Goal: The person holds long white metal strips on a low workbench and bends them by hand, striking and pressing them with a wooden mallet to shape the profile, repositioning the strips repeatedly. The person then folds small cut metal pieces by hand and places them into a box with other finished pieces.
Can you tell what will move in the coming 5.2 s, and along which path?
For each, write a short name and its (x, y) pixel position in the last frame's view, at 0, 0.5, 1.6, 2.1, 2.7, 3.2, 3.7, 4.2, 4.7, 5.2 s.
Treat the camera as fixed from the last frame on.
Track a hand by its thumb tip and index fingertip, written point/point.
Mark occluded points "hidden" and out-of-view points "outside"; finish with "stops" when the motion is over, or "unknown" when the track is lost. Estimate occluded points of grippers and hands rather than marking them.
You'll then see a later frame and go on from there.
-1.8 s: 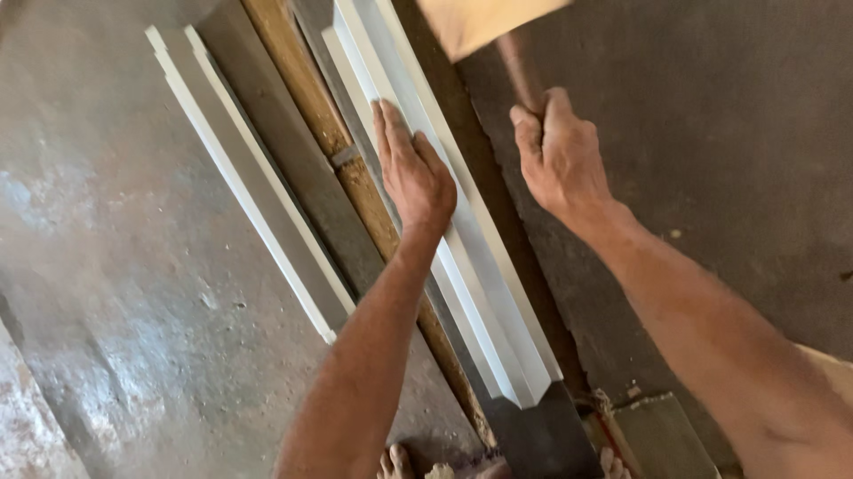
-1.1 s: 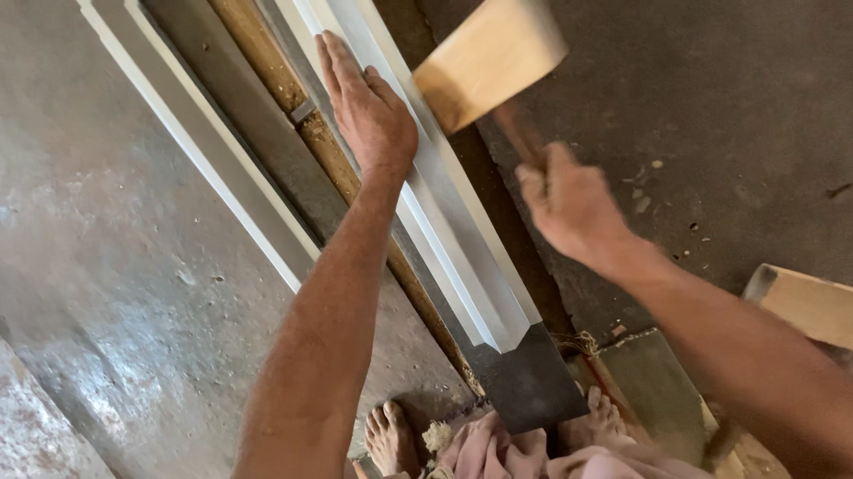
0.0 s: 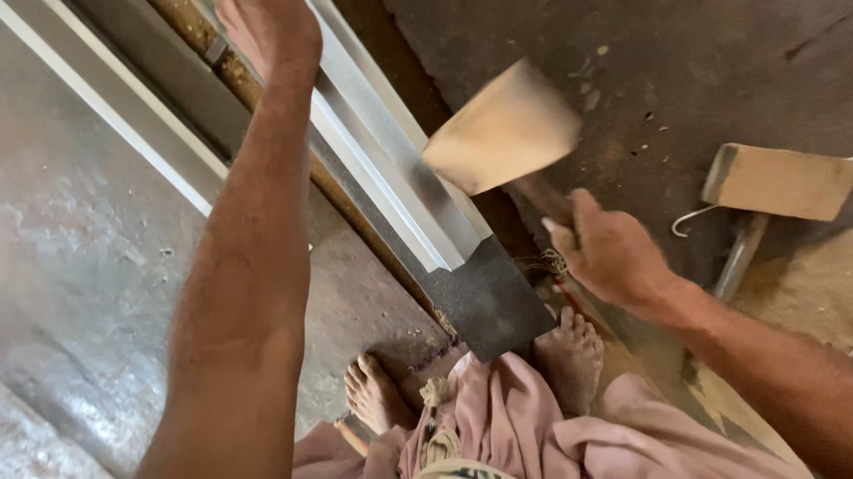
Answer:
light wooden mallet with dark handle: (514, 160) (675, 134) (656, 160) (623, 155) (544, 193) (558, 147) (529, 170) outside outside outside
long white folded metal strip: (334, 78) (336, 65) (355, 94) (328, 58) (339, 83) (364, 109) (361, 109) (371, 113) (364, 112) (359, 106)
right hand: (566, 218)/(583, 208) (637, 209)/(650, 203) (655, 220)/(659, 248) (628, 226)/(641, 240) (592, 248)/(597, 239) (549, 236)/(572, 241) (508, 260)/(538, 238) outside outside outside

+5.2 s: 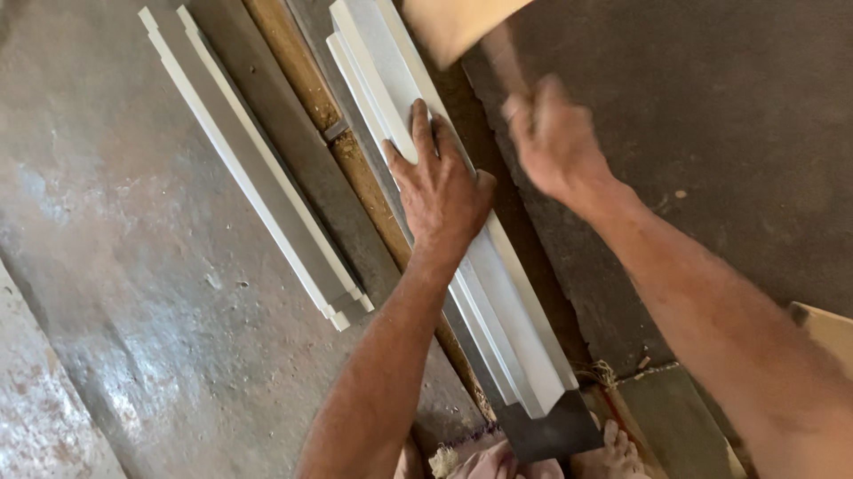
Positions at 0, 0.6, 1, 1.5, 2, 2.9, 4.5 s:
light wooden mallet with dark handle: (486, 24) (496, 114) (561, 134) (556, 212) (649, 279) (680, 331) (706, 349)
long white folded metal strip: (446, 197) (444, 192) (438, 190) (439, 193) (440, 188) (445, 198) (663, 151)
long white folded metal strip: (251, 162) (251, 162) (251, 162) (251, 162) (251, 162) (251, 162) (265, 185)
left hand: (479, 179)/(430, 115) (419, 152)/(382, 111) (413, 147)/(379, 107) (408, 143)/(377, 104) (405, 129)/(380, 93) (453, 202)/(383, 171) (319, 232)/(245, 203)
right hand: (508, 102)/(529, 107) (545, 176)/(560, 180) (581, 225)/(588, 228) (597, 296)/(608, 293) (635, 355)/(656, 346) (683, 413)/(700, 417) (740, 290)/(774, 268)

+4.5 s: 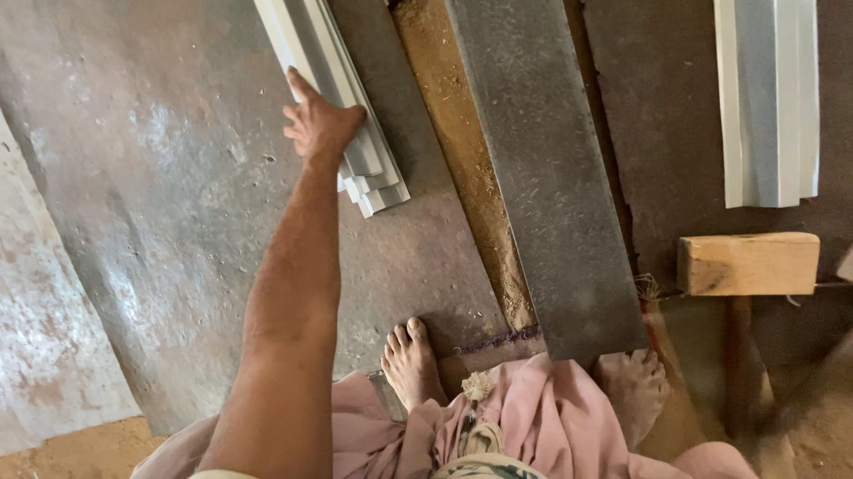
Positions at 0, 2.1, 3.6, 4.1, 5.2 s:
light wooden mallet with dark handle: (744, 287) (791, 222) (647, 175) outside outside
long white folded metal strip: (309, 53) hidden (515, 83) (524, 93) (518, 97)
right hand: (798, 225)/(838, 207) (761, 305)/(759, 311) (607, 261)/(626, 259) outside outside/(630, 10)

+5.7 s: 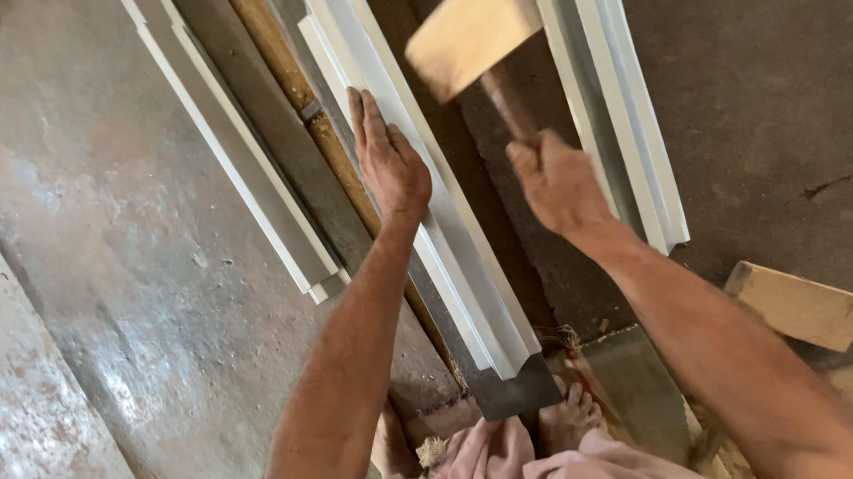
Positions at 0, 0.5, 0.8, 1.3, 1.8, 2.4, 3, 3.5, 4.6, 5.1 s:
light wooden mallet with dark handle: (484, 64) (506, 147) (526, 185) (620, 233) (598, 299) (845, 283) (698, 289) (653, 303) (587, 249) (562, 246)
long white folded metal strip: (416, 173) (414, 178) (412, 177) (415, 192) (408, 188) (399, 183) (432, 194) (417, 172) (442, 206) (420, 175)
left hand: (386, 126)/(363, 91) (383, 121)/(358, 83) (380, 120)/(355, 82) (384, 117)/(383, 111) unknown
right hand: (513, 156)/(525, 159) (545, 213)/(553, 215) (558, 248)/(569, 252) (597, 313)/(606, 314) (623, 378)/(634, 371) (763, 357)/(741, 380) (675, 365)/(673, 380) (649, 375)/(665, 385) (548, 349)/(586, 340) (538, 339)/(567, 322)

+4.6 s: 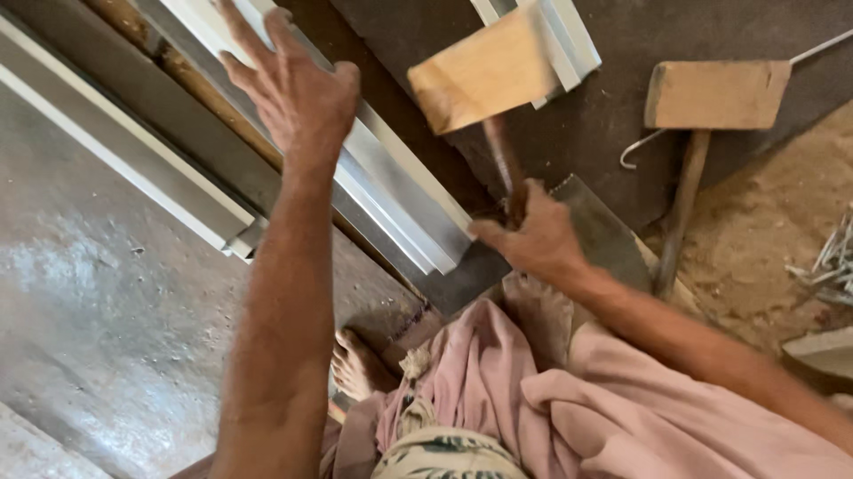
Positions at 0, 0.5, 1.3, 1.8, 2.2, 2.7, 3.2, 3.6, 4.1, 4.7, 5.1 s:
light wooden mallet with dark handle: (490, 106) (473, 117) outside outside outside outside (427, 78) (472, 94) (575, 166) (562, 178) (562, 178)
long white folded metal strip: (327, 106) (271, 69) (251, 58) (249, 55) (257, 56) (278, 74) (298, 87) (303, 92) (316, 104) (277, 122) (185, 8)
left hand: (339, 77)/(272, 13) (304, 41)/outside (300, 54)/outside (307, 48)/outside (236, 21)/outside (237, 30)/outside (238, 28)/outside (232, 21)/outside (234, 18)/outside (267, 100)/(196, 88) outside
right hand: (479, 226)/(518, 207) (469, 221)/(498, 198) outside outside outside (422, 42)/(437, 49) (479, 141)/(496, 136) (512, 186)/(531, 176) (551, 220)/(566, 207) (574, 243)/(597, 211) (433, 238)/(450, 133)

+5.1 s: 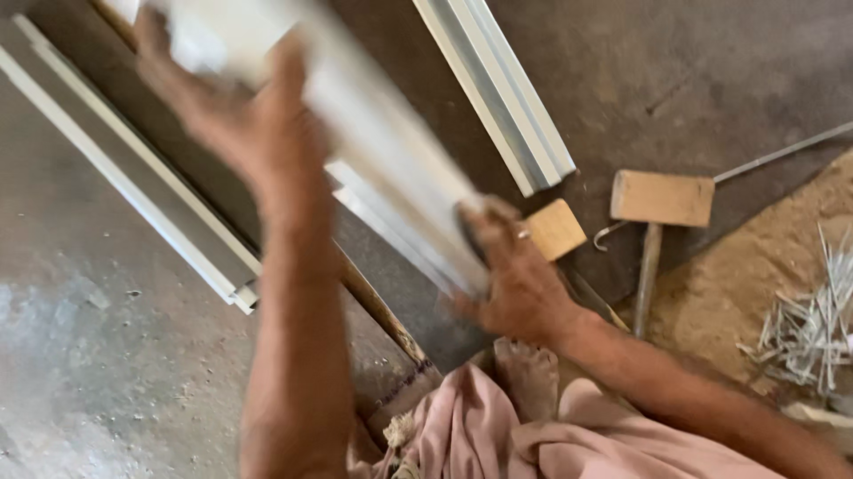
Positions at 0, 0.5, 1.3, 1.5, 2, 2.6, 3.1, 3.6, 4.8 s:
light wooden mallet with dark handle: (557, 246) (557, 246) (557, 246) (557, 246) (557, 246) (546, 260) (539, 244) (581, 221) (448, 173)
long white folded metal strip: (327, 106) (458, 42) (487, 115) stops
long white folded metal strip: (123, 157) (123, 157) (147, 179) (146, 183) (181, 160) (313, 151) (326, 146) (331, 164) (313, 138)
left hand: (290, 44)/(151, 12) (243, 178)/(152, 152) (199, 235)/(143, 226) (201, 241)/(149, 230) (203, 188)/(143, 167) (367, 151)/(308, 106) (343, 141)/(313, 81) (357, 154)/(315, 100) (314, 95)/(261, 40)
right hand: (449, 293)/(476, 208) (519, 159)/(539, 110) (616, 234)/(619, 235) (614, 235)/(622, 245) (597, 250)/(605, 251) (567, 313)/(586, 306) (561, 308)/(577, 308) (571, 285)/(573, 293) (435, 257)/(457, 253)

